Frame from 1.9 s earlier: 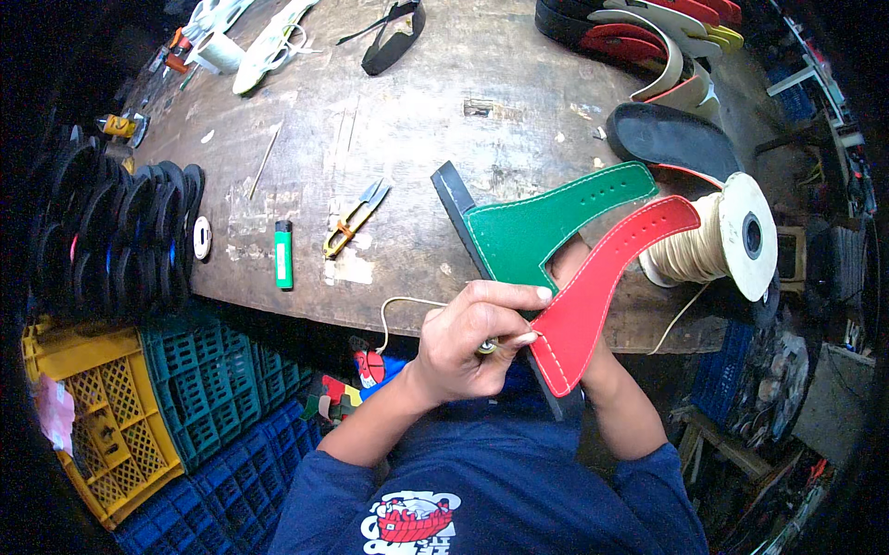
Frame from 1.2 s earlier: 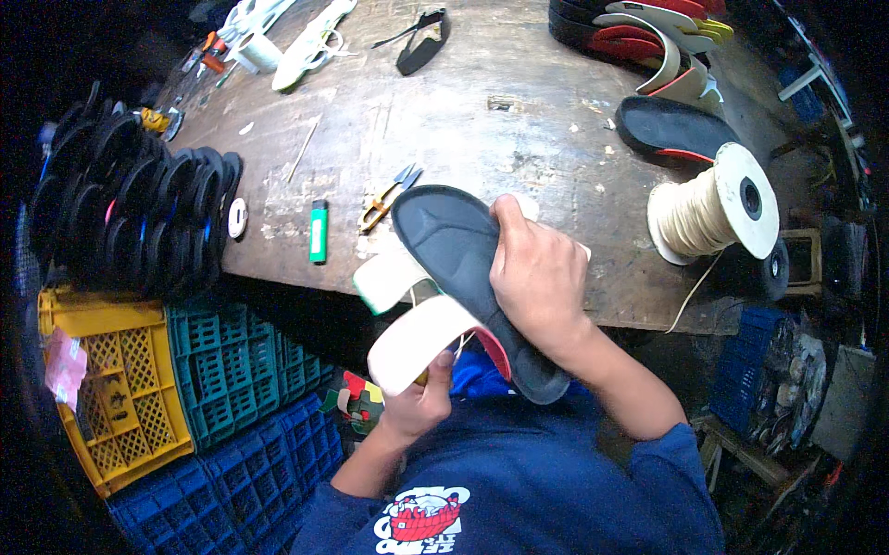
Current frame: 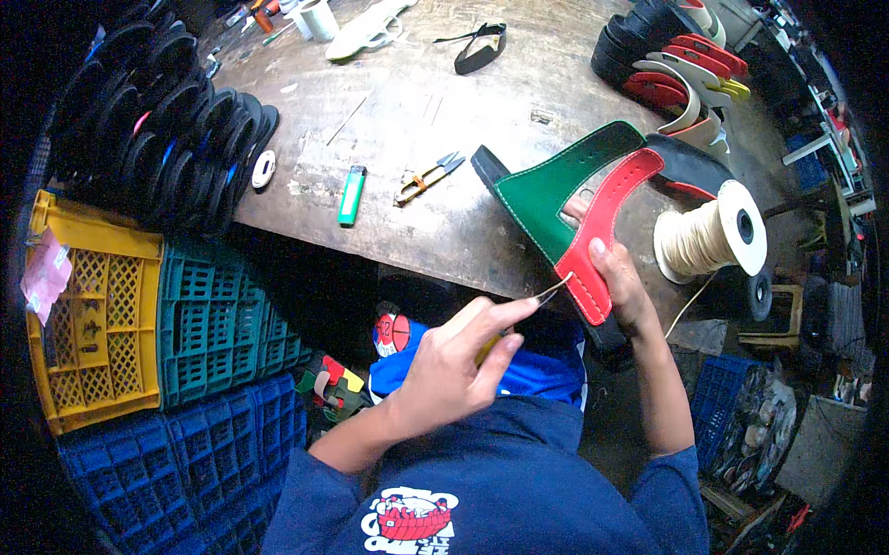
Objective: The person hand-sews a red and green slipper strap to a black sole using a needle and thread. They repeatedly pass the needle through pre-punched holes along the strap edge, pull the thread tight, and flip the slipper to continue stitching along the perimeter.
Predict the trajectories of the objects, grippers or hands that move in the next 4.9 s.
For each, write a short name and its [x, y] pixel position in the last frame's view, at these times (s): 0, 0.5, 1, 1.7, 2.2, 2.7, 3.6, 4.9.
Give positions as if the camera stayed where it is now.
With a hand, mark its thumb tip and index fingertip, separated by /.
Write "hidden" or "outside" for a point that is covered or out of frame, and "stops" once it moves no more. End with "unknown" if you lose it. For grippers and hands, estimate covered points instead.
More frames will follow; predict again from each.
black slipper with red and green straps: [563, 239] [562, 238] [547, 245] [522, 254] [499, 280] [493, 278] [499, 263] [497, 256]
yellow-handled sewing awl: [489, 347] hidden hidden [459, 342] hidden hidden hidden [482, 326]
left hand: [506, 336]/[528, 298] [511, 311]/[552, 270] [496, 326]/[534, 287] [481, 333]/[504, 303] [512, 338]/[530, 324] [513, 330]/[522, 317] [453, 330]/[453, 325] [426, 310]/[418, 303]
right hand: [592, 240]/[562, 204] [593, 240]/[558, 213] [582, 255]/[539, 250] [537, 291]/[509, 263] [553, 351]/[487, 262] [549, 357]/[484, 280] [555, 308]/[540, 281] [532, 302]/[508, 276]

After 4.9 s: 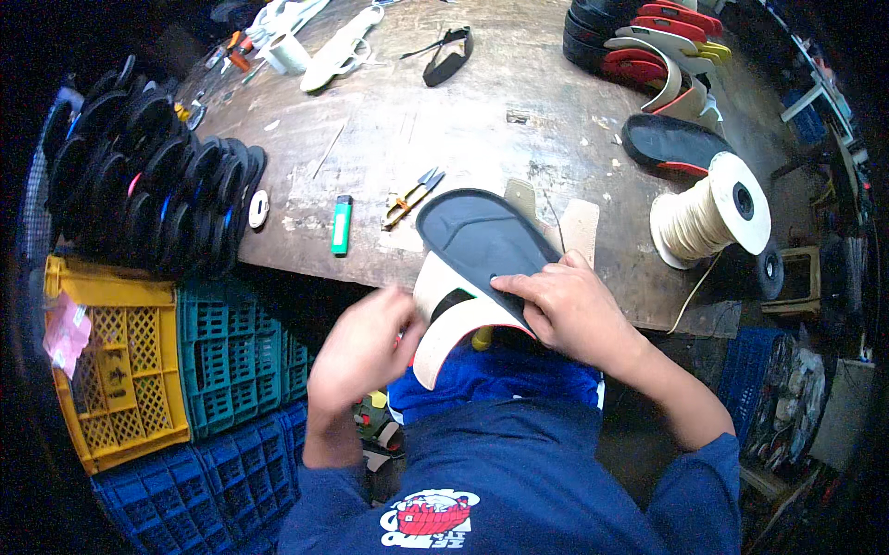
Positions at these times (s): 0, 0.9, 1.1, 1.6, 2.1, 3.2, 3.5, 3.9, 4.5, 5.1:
black slipper with red and green straps: [489, 266] [493, 282] [494, 281] [493, 281] [491, 281] [551, 236] [549, 239] [556, 240] [549, 270] [540, 272]
yellow-handled sewing awl: [482, 337] hidden hidden hidden hidden [501, 274] [502, 277] [502, 315] [488, 345] [481, 326]
cream thread: hidden hidden hidden hidden hidden [539, 290] [538, 290] [542, 293] [519, 320] [523, 327]
left hand: [426, 327]/[418, 321] [506, 371]/[512, 354] [509, 384]/[514, 365] [502, 399]/[518, 402] [470, 386]/[463, 407] [533, 269]/[522, 275] [531, 273]/[520, 280] [525, 310]/[522, 301] [516, 340]/[512, 327] [515, 313]/[506, 309]
right hand: [529, 307]/[503, 285] [538, 286]/[532, 278] [534, 282]/[532, 274] [531, 277]/[531, 268] [517, 296]/[523, 268] [549, 261]/[546, 258] [562, 242]/[547, 258] [587, 250]/[561, 260] [545, 298]/[552, 305] [538, 303]/[551, 301]

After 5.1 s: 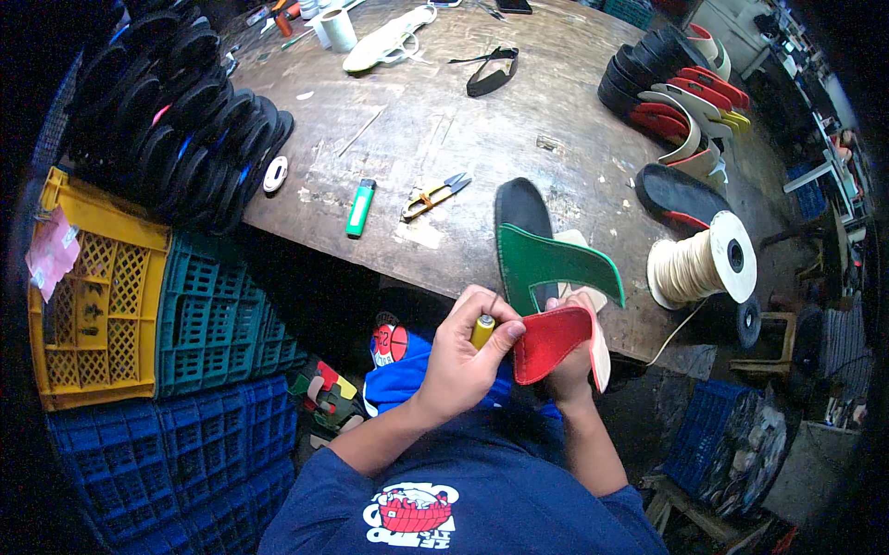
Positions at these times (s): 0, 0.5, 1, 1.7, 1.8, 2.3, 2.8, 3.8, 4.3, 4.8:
black slipper with red and green straps: [545, 289] [549, 281] [559, 290] [561, 294] [559, 293] [545, 283] [565, 281] [584, 272] [581, 276] [570, 278]
yellow-handled sewing awl: [483, 329] [464, 363] [476, 369] [485, 333] [485, 331] [299, 297] [502, 334] [533, 284] [530, 291] [524, 304]
cream thread: [522, 336] [522, 342] [525, 344] [527, 322] [525, 321] [419, 282] [542, 318] hidden hidden hidden
left hand: [519, 321]/[510, 316] [499, 358]/[500, 352] [508, 367]/[508, 362] [525, 327]/[514, 309] [526, 324]/[515, 307] [310, 258]/[316, 228] [531, 327]/[528, 315] [575, 286]/[563, 286] [573, 287]/[561, 290] [569, 303]/[562, 297]
right hand: [535, 318]/[547, 318] [538, 310]/[545, 302] [545, 308]/[550, 310] [548, 309]/[551, 326] [547, 309]/[551, 324] [540, 305]/[544, 302] [563, 298]/[562, 296] [579, 275]/[583, 266] [550, 293]/[553, 279] [534, 301]/[538, 277]

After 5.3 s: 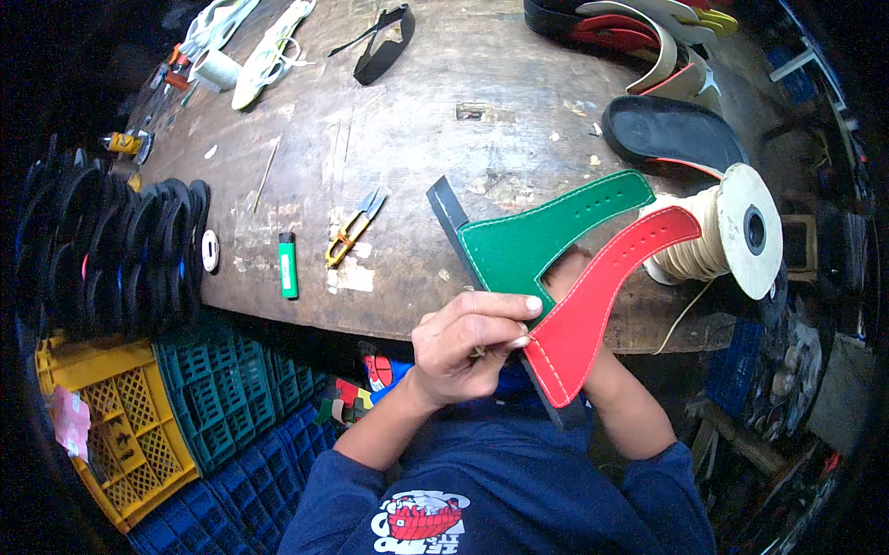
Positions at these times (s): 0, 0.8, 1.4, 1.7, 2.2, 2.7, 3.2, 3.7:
black slipper with red and green straps: [531, 289] [501, 273] [439, 318] [490, 273] [526, 262] [517, 268] [499, 285] [485, 294]
yellow-handled sewing awl: [479, 351] [426, 283] [318, 398] [403, 410] [415, 400] [428, 389] [442, 376] hidden
cream thread: hidden hidden [375, 353] [455, 343] [496, 345] stops
left hand: [529, 330]/[522, 332] [456, 259]/[450, 254] [327, 383]/[312, 365] [423, 399]/[418, 358] [477, 366]/[501, 322] [468, 361]/[498, 316] [458, 385]/[482, 331] [459, 382]/[471, 333]
right hand: [491, 306]/[495, 275] [496, 272]/[487, 253] [466, 324]/[490, 254] [492, 298]/[483, 231] [558, 260]/[525, 218] [555, 270]/[517, 228] [530, 305]/[498, 252] [506, 323]/[471, 287]

